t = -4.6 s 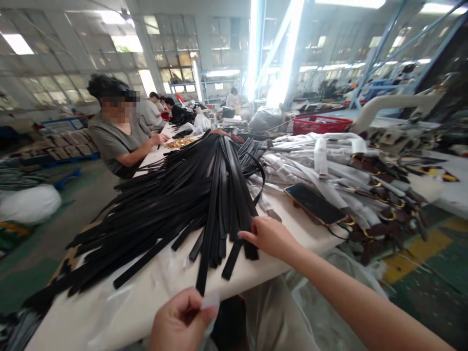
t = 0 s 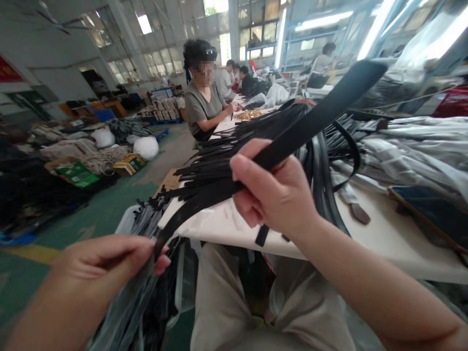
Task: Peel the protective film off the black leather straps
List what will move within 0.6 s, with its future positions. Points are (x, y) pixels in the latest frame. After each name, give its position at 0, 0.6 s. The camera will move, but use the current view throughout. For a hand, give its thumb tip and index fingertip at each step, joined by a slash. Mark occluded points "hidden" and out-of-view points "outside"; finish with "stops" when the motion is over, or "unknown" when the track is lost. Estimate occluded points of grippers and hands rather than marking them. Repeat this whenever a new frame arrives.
black leather strap: (252, 168) (249, 198)
translucent plastic film sleeve: (135, 291) (196, 296)
left hand: (158, 253)/(154, 251) (198, 279)/(214, 272)
right hand: (231, 162)/(243, 182) (226, 191)/(244, 207)

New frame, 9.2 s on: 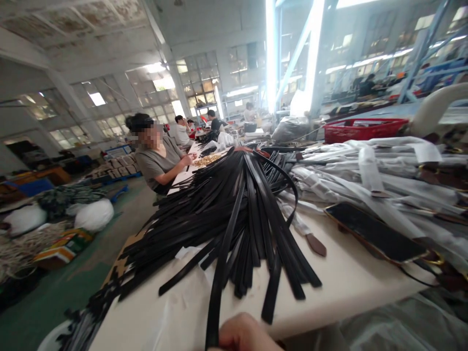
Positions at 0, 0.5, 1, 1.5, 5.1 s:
black leather strap: (225, 252) (230, 269) (225, 305) outside hidden
right hand: outside outside (221, 297)/(216, 313) outside (212, 318)/(212, 303)

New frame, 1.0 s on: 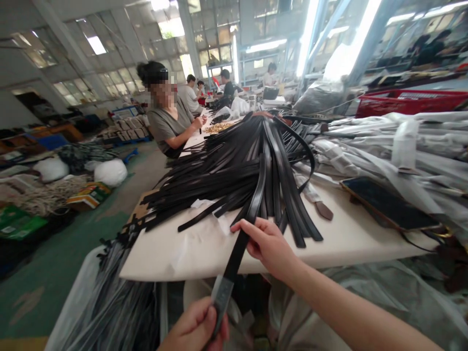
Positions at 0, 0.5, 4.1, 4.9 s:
black leather strap: (247, 230) (178, 260) hidden hidden
translucent plastic film sleeve: (219, 305) (168, 313) hidden hidden
translucent plastic film sleeve: hidden hidden (212, 225) (240, 212)
left hand: (218, 302)/(225, 333) (164, 318)/(178, 343) unknown
right hand: (236, 231)/(229, 243) (174, 267)/(169, 284) (227, 246)/(225, 238) (265, 182)/(275, 190)

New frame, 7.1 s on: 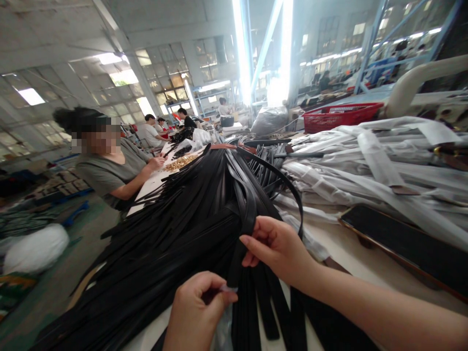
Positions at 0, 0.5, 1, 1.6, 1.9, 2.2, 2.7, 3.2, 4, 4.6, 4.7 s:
black leather strap: (247, 216) (249, 219) (246, 221) (236, 237) (235, 246) (239, 254) (241, 263) (233, 279) (234, 306) outside outside
translucent plastic film sleeve: (224, 322) (225, 327) (229, 326) (238, 328) (231, 332) (235, 333) (235, 338) (229, 342) (230, 340) outside outside
left hand: (231, 291)/(229, 298) (232, 290)/(230, 299) (233, 284)/(234, 304) (240, 285)/(233, 323) (234, 283)/(226, 321) (238, 285)/(227, 327) (240, 291)/(226, 335) (231, 281)/(225, 326) (236, 281)/(231, 322) (236, 278)/(235, 314) (235, 277)/(229, 311)
right hand: (236, 239)/(246, 243) (239, 243)/(249, 246) (237, 250)/(243, 255) (233, 243)/(243, 253) (228, 284)/(244, 293) (231, 263)/(246, 268) (232, 282)/(246, 282) (225, 294)/(253, 305) (225, 283)/(250, 311) (233, 285)/(240, 314) (232, 306)/(239, 333)

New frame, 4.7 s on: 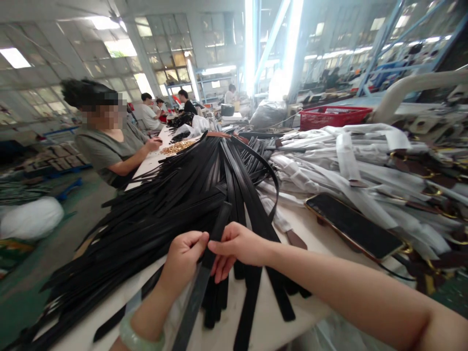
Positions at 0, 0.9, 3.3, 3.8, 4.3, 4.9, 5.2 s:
black leather strap: (196, 297) (212, 330) hidden hidden hidden hidden hidden
translucent plastic film sleeve: (193, 307) (212, 330) hidden hidden hidden hidden hidden
translucent plastic film sleeve: hidden hidden hidden hidden outside (205, 268) (204, 270)
left hand: (214, 231)/(208, 255) (226, 219)/(218, 235) unknown
right hand: (208, 242)/(212, 266) (229, 212)/(236, 227) (165, 300)/(157, 274) (169, 297)/(161, 276) (224, 215)/(227, 216) (225, 199)/(230, 212) (222, 218)/(225, 220)

